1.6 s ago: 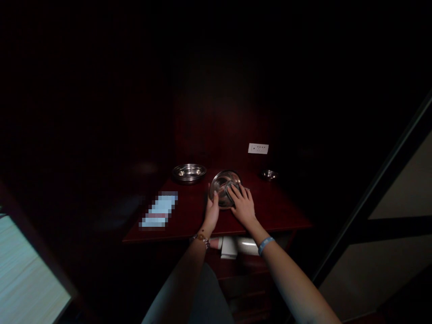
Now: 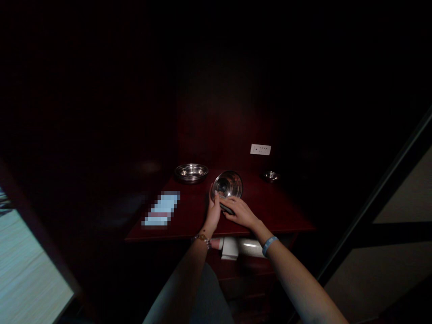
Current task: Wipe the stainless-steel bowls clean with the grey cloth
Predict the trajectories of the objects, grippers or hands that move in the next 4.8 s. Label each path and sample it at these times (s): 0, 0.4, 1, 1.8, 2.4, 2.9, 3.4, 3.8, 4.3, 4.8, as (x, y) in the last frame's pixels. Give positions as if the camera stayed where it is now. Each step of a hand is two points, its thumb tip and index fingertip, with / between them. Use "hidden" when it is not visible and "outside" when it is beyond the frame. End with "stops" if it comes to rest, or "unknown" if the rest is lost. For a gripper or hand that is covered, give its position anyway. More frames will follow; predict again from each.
grey cloth: (227, 208) (228, 207) (235, 192) (232, 201) (231, 202) (231, 202) (229, 202) (229, 203) (228, 202) (231, 200)
right hand: (226, 215)/(217, 200) (227, 212)/(219, 201) (236, 206)/(229, 192) (233, 208)/(226, 198) (232, 209)/(224, 201) (232, 210)/(223, 200) (230, 210)/(222, 202) (230, 211)/(221, 202) (229, 212)/(220, 202) (232, 208)/(223, 197)

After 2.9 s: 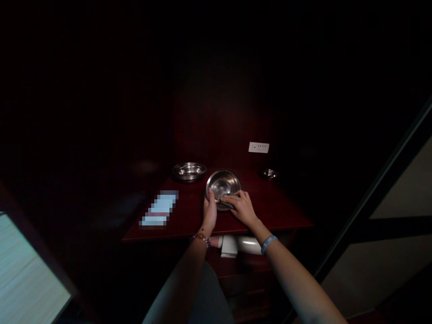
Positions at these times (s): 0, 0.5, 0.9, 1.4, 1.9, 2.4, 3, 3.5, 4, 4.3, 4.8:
grey cloth: (229, 201) (228, 201) (227, 201) (226, 200) (230, 198) (231, 202) (230, 195) (233, 190) (225, 202) (223, 201) (234, 188)
left hand: (210, 189)/(215, 189) (210, 189)/(215, 189) (210, 189)/(216, 189) (210, 189)/(215, 189) (221, 191)/(216, 188) (226, 194)/(219, 184) (217, 190)/(220, 190) (219, 191)/(220, 187) (216, 190)/(214, 185) stops
right hand: (230, 208)/(221, 199) (229, 208)/(220, 200) (228, 210)/(219, 201) (228, 211)/(218, 200) (230, 207)/(222, 196) (229, 207)/(222, 195) (230, 207)/(224, 194) (238, 202)/(227, 190) (229, 210)/(217, 197) (228, 210)/(216, 200) (236, 201)/(227, 188)

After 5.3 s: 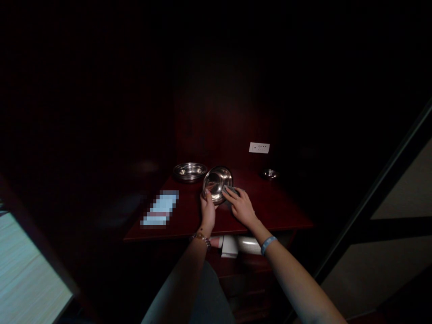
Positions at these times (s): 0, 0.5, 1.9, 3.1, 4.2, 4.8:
stainless-steel bowl: (218, 185) (216, 185) (221, 187) (228, 186) (225, 190) (230, 187)
grey cloth: (229, 192) (225, 198) (233, 193) (229, 203) stops
left hand: (208, 190)/(209, 186) (207, 191)/(207, 188) (209, 191)/(212, 189) (228, 196)/(222, 188) (213, 190)/(217, 189) (226, 194)/(223, 190)
right hand: (235, 205)/(223, 192) (231, 208)/(218, 200) (235, 203)/(225, 195) (229, 207)/(223, 197) (224, 211)/(219, 200) (222, 210)/(220, 197)

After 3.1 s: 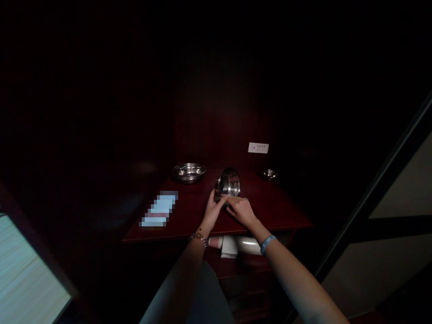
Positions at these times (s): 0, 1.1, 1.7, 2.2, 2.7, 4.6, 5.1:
grey cloth: (228, 203) (226, 205) (227, 205) (225, 205) (228, 205) (226, 206) (232, 191)
left hand: (227, 196)/(221, 188) (212, 190)/(216, 190) (225, 195)/(222, 190) (221, 193)/(220, 187) (215, 191)/(219, 189) unknown

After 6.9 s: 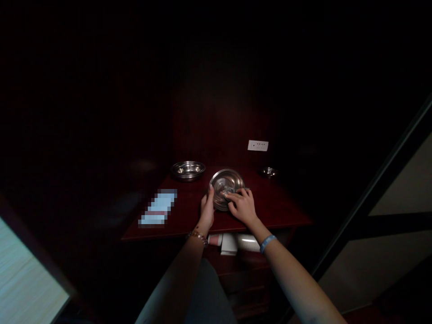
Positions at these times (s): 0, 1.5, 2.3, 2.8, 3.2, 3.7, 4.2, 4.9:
stainless-steel bowl: (226, 190) (224, 188) (217, 184) (215, 184) (214, 184) (213, 184) (219, 186) (221, 185)
left hand: (212, 188)/(219, 187) (214, 189)/(218, 185) (204, 188)/(207, 184) (202, 188)/(206, 185) (201, 188)/(206, 185) (199, 188)/(206, 187) (203, 188)/(209, 184) (213, 189)/(211, 186)
right hand: (230, 202)/(225, 196) (230, 202)/(225, 192) (225, 207)/(216, 198) (233, 199)/(226, 190) (232, 200)/(224, 191) (226, 206)/(218, 197) (232, 203)/(225, 192) (232, 203)/(224, 194)

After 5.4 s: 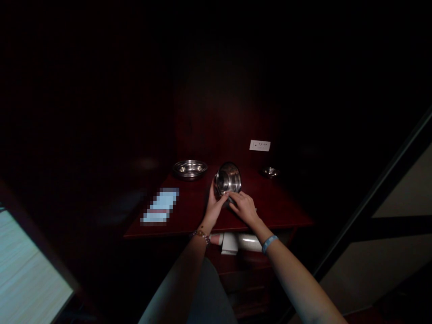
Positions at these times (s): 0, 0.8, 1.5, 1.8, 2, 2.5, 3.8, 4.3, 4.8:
left hand: (229, 194)/(216, 179) (216, 187)/(217, 186) (212, 187)/(215, 186) (213, 187)/(216, 186) (215, 188)/(217, 186) (216, 188)/(216, 186) (220, 189)/(220, 185) (218, 189)/(217, 186) (223, 190)/(221, 187)

